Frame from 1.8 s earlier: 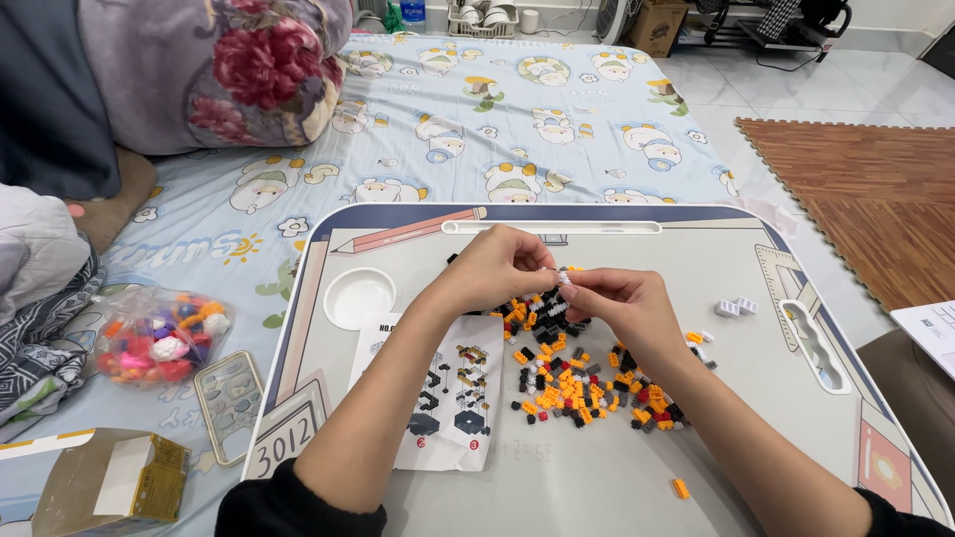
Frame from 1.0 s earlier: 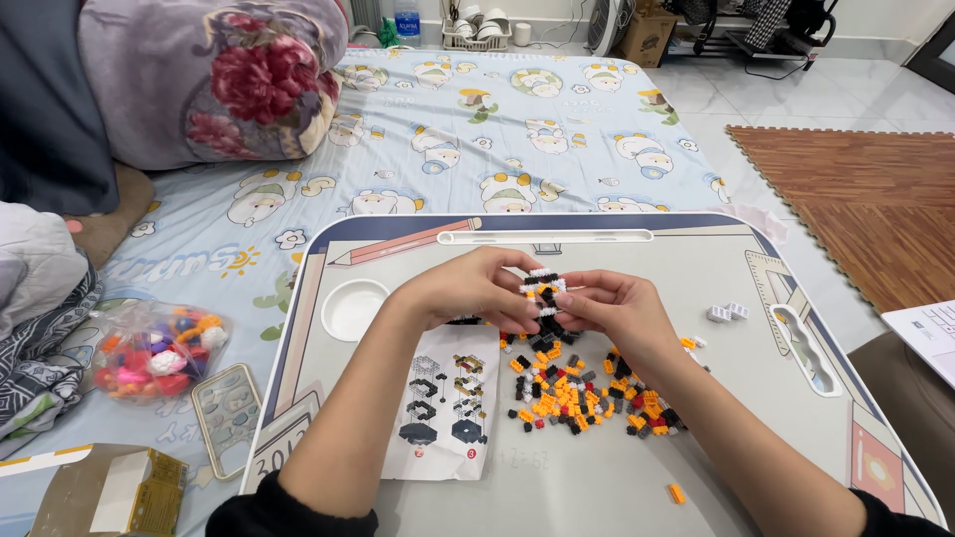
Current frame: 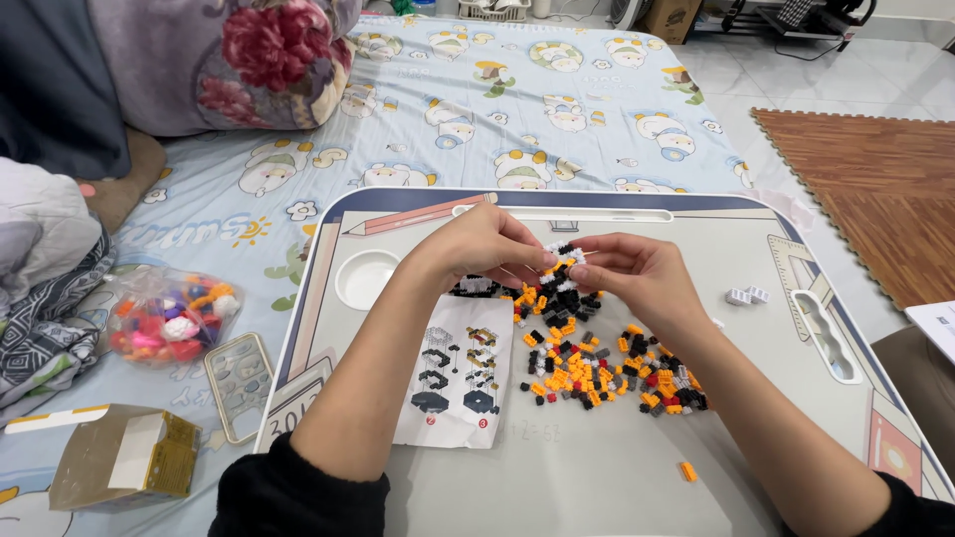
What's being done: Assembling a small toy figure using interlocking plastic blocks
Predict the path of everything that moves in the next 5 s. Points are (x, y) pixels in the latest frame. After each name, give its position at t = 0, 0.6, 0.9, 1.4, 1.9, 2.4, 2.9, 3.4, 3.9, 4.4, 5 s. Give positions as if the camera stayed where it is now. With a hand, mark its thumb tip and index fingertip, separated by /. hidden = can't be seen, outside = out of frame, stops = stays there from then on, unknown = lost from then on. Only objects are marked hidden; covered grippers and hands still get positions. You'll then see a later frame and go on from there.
white block ring with black and orange pieces: (563, 264) (563, 255) (565, 258) (561, 275) (571, 411) hidden hidden hidden hidden hidden hidden
paper instruction sheet: (436, 370) (436, 370) (436, 370) (436, 370) (436, 370) (450, 378) (450, 378) (456, 371) stops
left hand: (549, 270)/(548, 265) (552, 264)/(549, 260) (556, 265)/(554, 258) (556, 253)/(551, 250) (540, 239)/(530, 240) (538, 245)/(524, 242) (519, 196)/(510, 214) (510, 199)/(503, 217) stops
right hand: (573, 278)/(575, 246) (571, 265)/(572, 232) (573, 265)/(573, 234) (572, 277)/(567, 247) (562, 411)/(515, 423) (564, 437)/(513, 443) (565, 426)/(515, 441) (576, 408)/(527, 427) (577, 390)/(524, 415) (580, 382)/(533, 400) (583, 381)/(533, 398)

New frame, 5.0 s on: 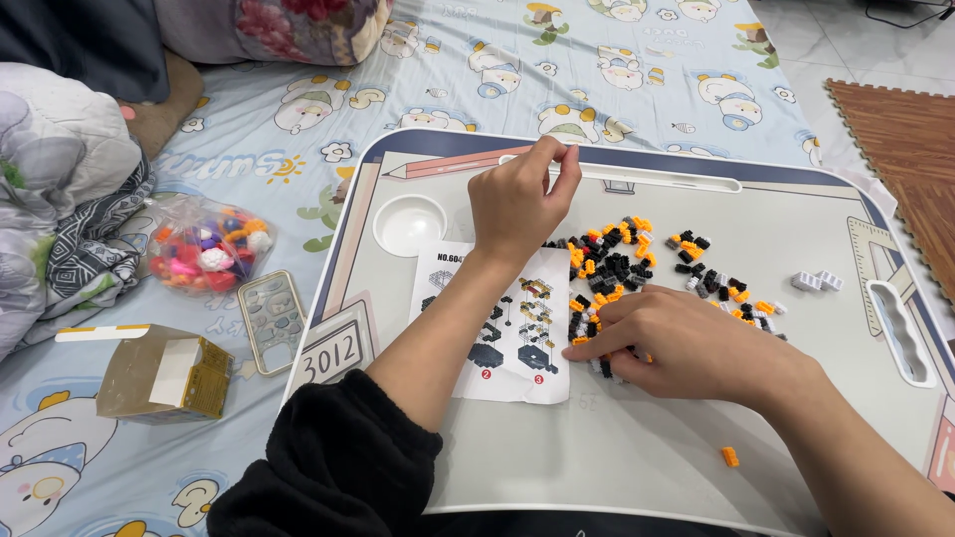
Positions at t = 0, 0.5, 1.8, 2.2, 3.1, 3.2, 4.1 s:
paper instruction sheet: (488, 322) (488, 322) (488, 322) (488, 322) (517, 287) (514, 287) (508, 270)
left hand: (568, 149)/(558, 168) (572, 150)/(564, 166) (573, 150)/(568, 164) (572, 149)/(567, 164) (676, 87)/(642, 126) (691, 105)/(642, 142) (651, 89)/(571, 123)
right hand: (624, 350)/(567, 362) (624, 351)/(575, 363) (626, 356)/(581, 360) (620, 363)/(576, 369) (606, 322)/(614, 338) (615, 323)/(625, 334) (604, 336)/(622, 342)

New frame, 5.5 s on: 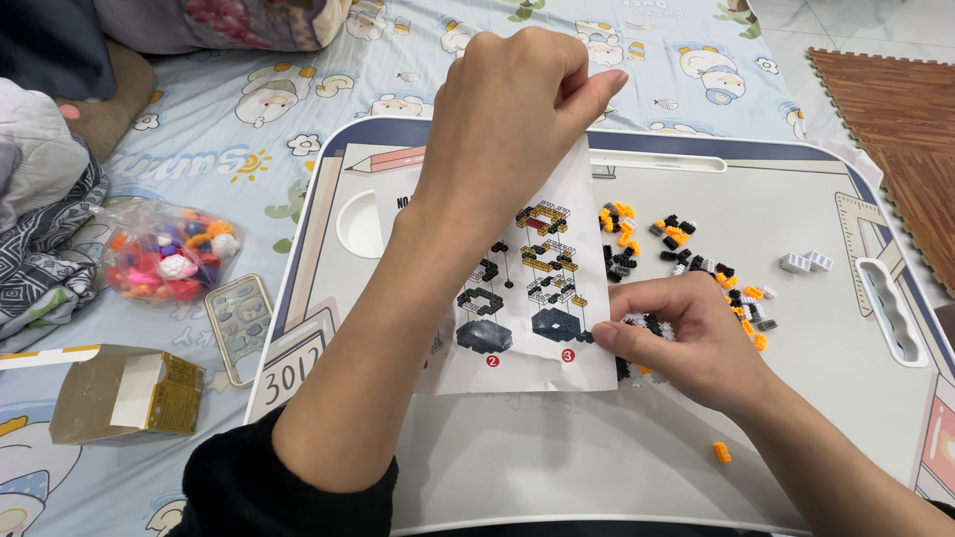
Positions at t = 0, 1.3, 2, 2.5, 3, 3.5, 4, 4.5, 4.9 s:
white block ring with black and orange pieces: (645, 328) (608, 361) (616, 216) (639, 174) (612, 234) (604, 211) (590, 221) (571, 200) (568, 194)
black and white striped block assembly: hidden hidden (489, 231) (484, 223) (490, 218) (530, 242) (550, 236) (543, 238) (540, 236)
paper instruction sheet: (495, 277) (467, 353) (463, 367) stops
left hand: (614, 76)/(541, 116) (544, 216)/(538, 229) (536, 228)/(525, 154) (510, 239)/(508, 174) (478, 251)/(482, 192) (522, 270)/(523, 215) (544, 269)/(570, 213) (520, 260)/(553, 215) (524, 255)/(561, 217)
right hand: (593, 325)/(626, 357) (577, 373)/(562, 385) (629, 228)/(599, 211) (634, 199)/(626, 178) (629, 241)/(605, 221) (606, 219)/(589, 197) (593, 222)/(566, 192) (578, 182)/(562, 166) (577, 198)/(558, 165)

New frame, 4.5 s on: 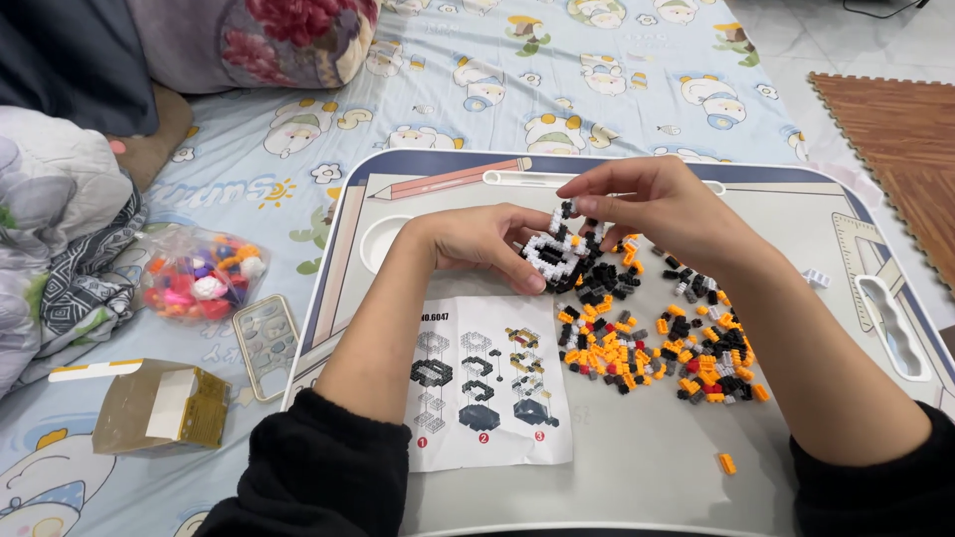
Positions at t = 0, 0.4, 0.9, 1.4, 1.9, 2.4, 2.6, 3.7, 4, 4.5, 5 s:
white block ring with black and orange pieces: (576, 227) (573, 222) (587, 227) (583, 198) (579, 194) (587, 189) (590, 187) (585, 240) (582, 242) (585, 241) (553, 267)
black and white striped block assembly: (552, 261) (549, 260) (551, 266) (552, 264) (552, 263) (554, 263) (554, 263) (547, 283) (547, 277) (545, 277) (535, 274)
left hand: (530, 282)/(561, 239) (534, 277)/(568, 241) (538, 280)/(571, 249) (540, 275)/(577, 243) (542, 271)/(574, 243) (542, 271)/(574, 243) (541, 272)/(574, 243) (526, 293)/(571, 259) (528, 286)/(570, 257) (522, 282)/(567, 254) (521, 282)/(556, 249)
right hand: (582, 211)/(567, 196) (582, 226)/(564, 195) (582, 232)/(588, 218) (588, 204)/(570, 172) (580, 227)/(567, 171) (586, 227)/(572, 164) (586, 228)/(574, 162) (581, 279)/(573, 204) (577, 282)/(570, 208) (574, 279)/(573, 207) (544, 304)/(541, 242)

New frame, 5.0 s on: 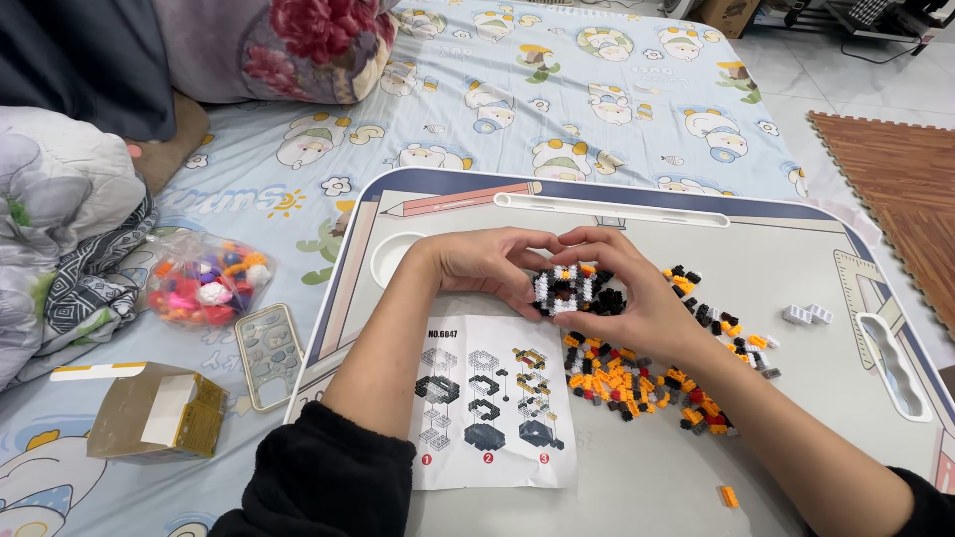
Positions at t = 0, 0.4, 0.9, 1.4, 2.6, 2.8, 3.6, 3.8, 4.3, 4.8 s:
white block ring with black and orange pieces: (566, 288) (564, 288) (564, 289) (574, 270) (603, 273) (605, 273) (604, 268) (611, 264) stops
black and white striped block assembly: (548, 294) (547, 294) (551, 294) (570, 254) (604, 256) (605, 255) (603, 249) (612, 243) stops
left hand: (534, 302)/(569, 271) (534, 304)/(578, 268) (547, 296)/(574, 268) (568, 292)/(578, 244) (595, 284)/(606, 244) (600, 281)/(608, 242) (609, 280)/(614, 237) (616, 279)/(624, 226) (613, 280)/(619, 232) (612, 279)/(616, 228)
right hand: (555, 324)/(555, 264) (553, 322)/(551, 263) (552, 321)/(551, 265) (579, 285)/(584, 229) (612, 282)/(619, 239) (615, 281)/(621, 235) (620, 283)/(622, 228) (625, 281)/(632, 219) (627, 278)/(631, 231) (634, 278)/(633, 223)

